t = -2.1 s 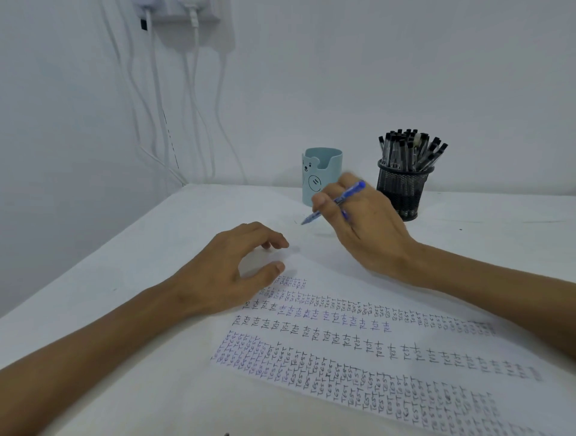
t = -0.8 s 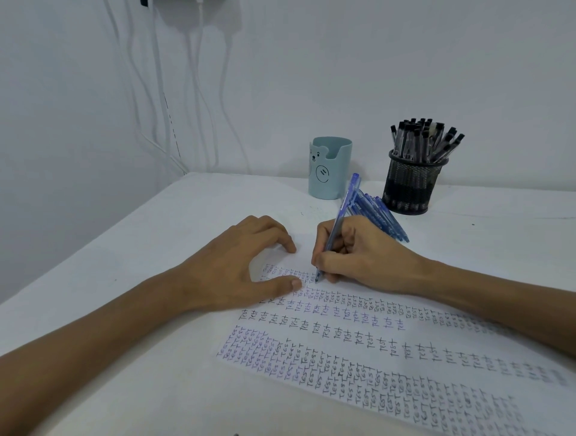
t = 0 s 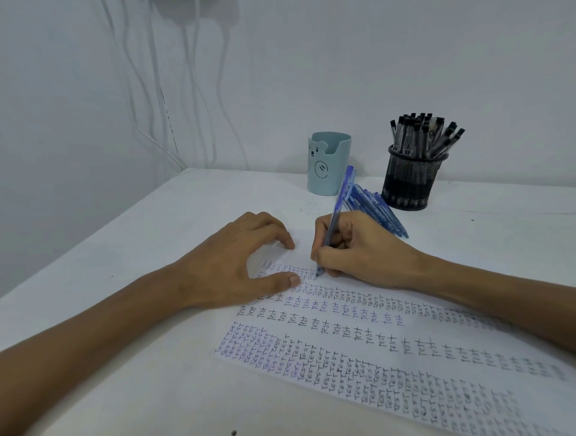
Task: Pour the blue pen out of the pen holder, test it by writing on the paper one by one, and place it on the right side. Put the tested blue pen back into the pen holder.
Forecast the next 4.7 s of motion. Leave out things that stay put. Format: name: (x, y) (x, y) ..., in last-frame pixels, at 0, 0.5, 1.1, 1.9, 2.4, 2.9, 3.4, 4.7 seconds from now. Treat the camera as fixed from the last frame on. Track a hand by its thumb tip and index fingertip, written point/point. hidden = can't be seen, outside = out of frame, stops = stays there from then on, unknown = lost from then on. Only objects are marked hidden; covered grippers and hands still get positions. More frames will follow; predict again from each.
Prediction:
blue pen: (335, 219) (337, 218) (351, 203) (345, 220) (357, 216) hidden hidden hidden
bunch of blue pens: (377, 209) (377, 209) (377, 209) (377, 209) (377, 209) (397, 221) (381, 205) (371, 76)
left hand: (296, 277)/(294, 249) (296, 277)/(294, 249) (296, 276)/(294, 249) (283, 259)/(290, 249) (282, 259)/(291, 250) (287, 232)/(292, 231) (325, 193)/(301, 170) (328, 183)/(307, 161)
right hand: (312, 254)/(320, 259) (313, 253)/(321, 257) (332, 196)/(325, 227) (327, 192)/(331, 203) (351, 186)/(363, 186) (334, 209)/(383, 209) (354, 214)/(349, 199) (336, 85)/(342, 86)

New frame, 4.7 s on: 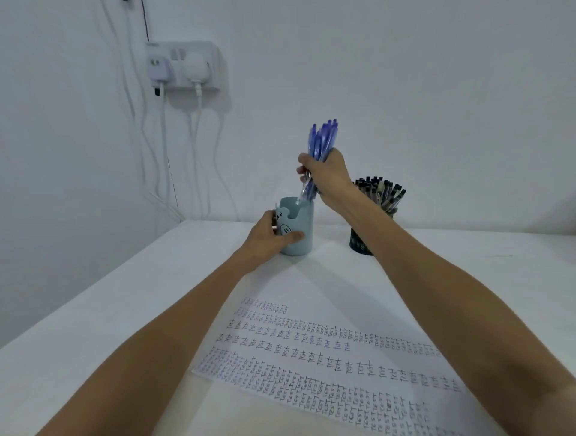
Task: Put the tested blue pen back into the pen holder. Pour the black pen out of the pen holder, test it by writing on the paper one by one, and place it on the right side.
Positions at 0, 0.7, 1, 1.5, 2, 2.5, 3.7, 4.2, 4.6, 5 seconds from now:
bunch of blue pens: (317, 160) (308, 184) (306, 194) (303, 194) (294, 200) stops
left hand: (301, 233)/(285, 214) (302, 231)/(285, 215) (301, 230)/(285, 215) (302, 231)/(286, 214) (301, 231)/(285, 215) (301, 231)/(285, 214) (303, 213)/(282, 198) (303, 230)/(280, 212) (300, 244)/(289, 234) (312, 245)/(304, 227)
right hand: (302, 159)/(308, 159) (293, 195)/(295, 188) (291, 188)/(301, 192) (314, 173)/(301, 185) (332, 147)/(327, 145) (306, 174)/(294, 191) (295, 197)/(309, 179) (304, 223)/(319, 217) (359, 245)/(376, 259) (352, 230)/(386, 217)

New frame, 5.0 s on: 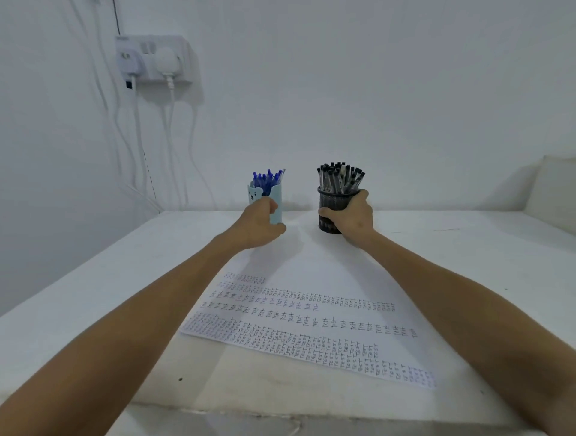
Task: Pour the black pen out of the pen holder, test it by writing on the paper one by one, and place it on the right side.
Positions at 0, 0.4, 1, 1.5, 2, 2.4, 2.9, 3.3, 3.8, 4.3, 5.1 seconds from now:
black mesh pen holder: (337, 210) (297, 207) (279, 223) (311, 204) stops
bunch of black pens: (339, 180) (278, 196) (258, 224) (246, 235) (253, 246) (255, 248) (252, 249) (248, 243) (248, 235) (243, 235) (243, 235)
clear pen with black grip: hidden hidden hidden hidden hidden hidden hidden hidden (272, 242) (292, 221) (290, 239)
left hand: (283, 226)/(275, 210) (282, 223)/(259, 167) (252, 250)/(253, 219) (240, 258)/(233, 235) (262, 242)/(242, 225) (256, 218)/(242, 224) (248, 252)/(255, 231) (244, 250)/(259, 245) (246, 256)/(258, 239) (251, 284)/(267, 259) (251, 288)/(265, 262)
right hand: (319, 211)/(350, 199) (291, 231)/(301, 193) (270, 246)/(273, 205) (307, 229)/(317, 189) (301, 205)/(332, 193) (303, 222)/(330, 212) (271, 272)/(266, 259) (265, 263)/(269, 260) (272, 241)/(293, 248) (281, 215)/(283, 232) (272, 266)/(273, 267)

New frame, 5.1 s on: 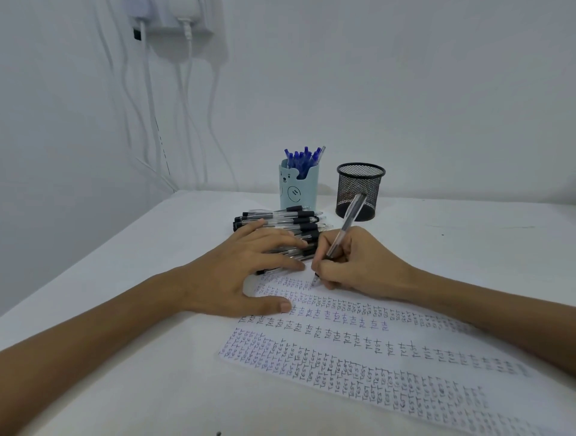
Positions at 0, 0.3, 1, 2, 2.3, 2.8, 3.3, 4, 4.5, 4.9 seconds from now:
clear pen with black grip: (340, 237) (339, 240) (339, 238) (338, 236) (350, 223) (343, 228) (400, 234) (381, 213) (392, 222) (392, 222)
clear pen with black grip: hidden hidden hidden hidden hidden hidden hidden hidden (285, 266) (297, 260)
left hand: (293, 298)/(307, 263) (293, 300)/(307, 265) (293, 299)/(307, 264) (293, 298)/(307, 264) (293, 299)/(306, 263) (293, 298)/(306, 263) (292, 299)/(305, 264) (294, 297)/(306, 259) (291, 304)/(300, 238) (292, 301)/(300, 235)
right hand: (316, 269)/(318, 271) (316, 269)/(319, 271) (317, 268)/(320, 271) (318, 264)/(322, 267) (323, 238)/(328, 251) (323, 229)/(325, 226) (383, 237)/(401, 244) (383, 212)/(396, 206) (306, 262)/(304, 255) (312, 254)/(309, 249)

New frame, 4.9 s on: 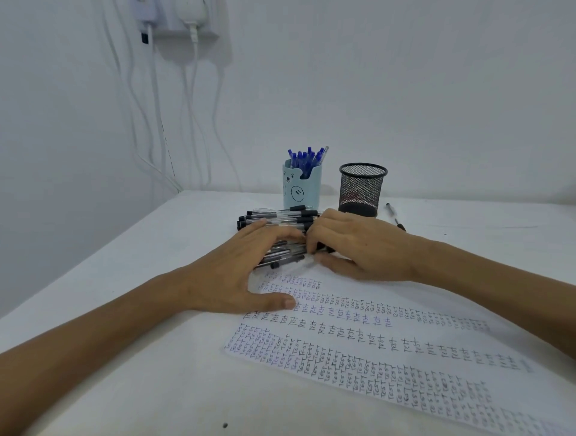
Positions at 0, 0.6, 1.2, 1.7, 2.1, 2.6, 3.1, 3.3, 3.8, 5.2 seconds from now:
clear pen with black grip: (301, 257) (323, 239) (353, 207) (350, 233) (345, 238) (347, 242) (347, 240) stops
left hand: (296, 298)/(304, 233) (295, 299)/(302, 271) (291, 316)/(303, 281) (287, 317)/(301, 282) (289, 315)/(300, 283) (290, 312)/(300, 283) stops
right hand: (316, 251)/(312, 247) (307, 252)/(353, 245) (349, 185)/(324, 215) (316, 265)/(318, 269) (323, 265)/(324, 267) (323, 269)/(330, 270) (323, 266)/(331, 268) (324, 265)/(332, 267) (323, 267)/(329, 269) (324, 260)/(335, 264)

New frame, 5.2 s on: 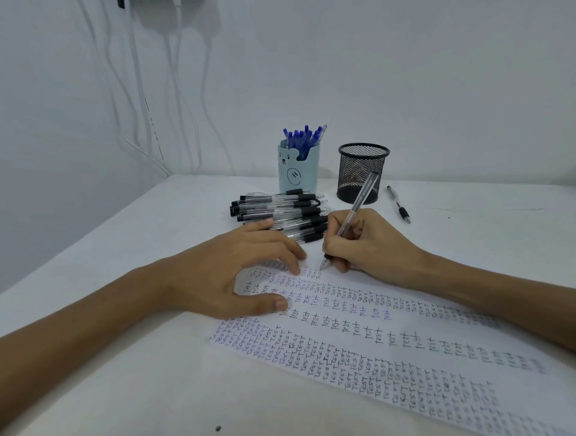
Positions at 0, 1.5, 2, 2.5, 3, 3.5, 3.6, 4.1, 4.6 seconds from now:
clear pen with black grip: (349, 220) (404, 195) (389, 206) stops
clear pen with black grip: hidden hidden hidden hidden (292, 194) (322, 206) (329, 197) (357, 203) (354, 224)
left hand: (287, 299)/(298, 272) (287, 298)/(298, 272) (286, 298)/(298, 272) (283, 283)/(289, 273) (282, 280)/(290, 274) (279, 279)/(290, 274) (282, 279)/(291, 273) (288, 295)/(299, 275) (285, 287)/(300, 275)
right hand: (323, 246)/(335, 251) (383, 181)/(402, 177) (385, 186)/(398, 188) (315, 215)/(303, 197) (325, 193)/(307, 186) (304, 209)/(356, 209) (305, 209)/(352, 210) (326, 215)/(325, 229) (325, 257)/(332, 260)

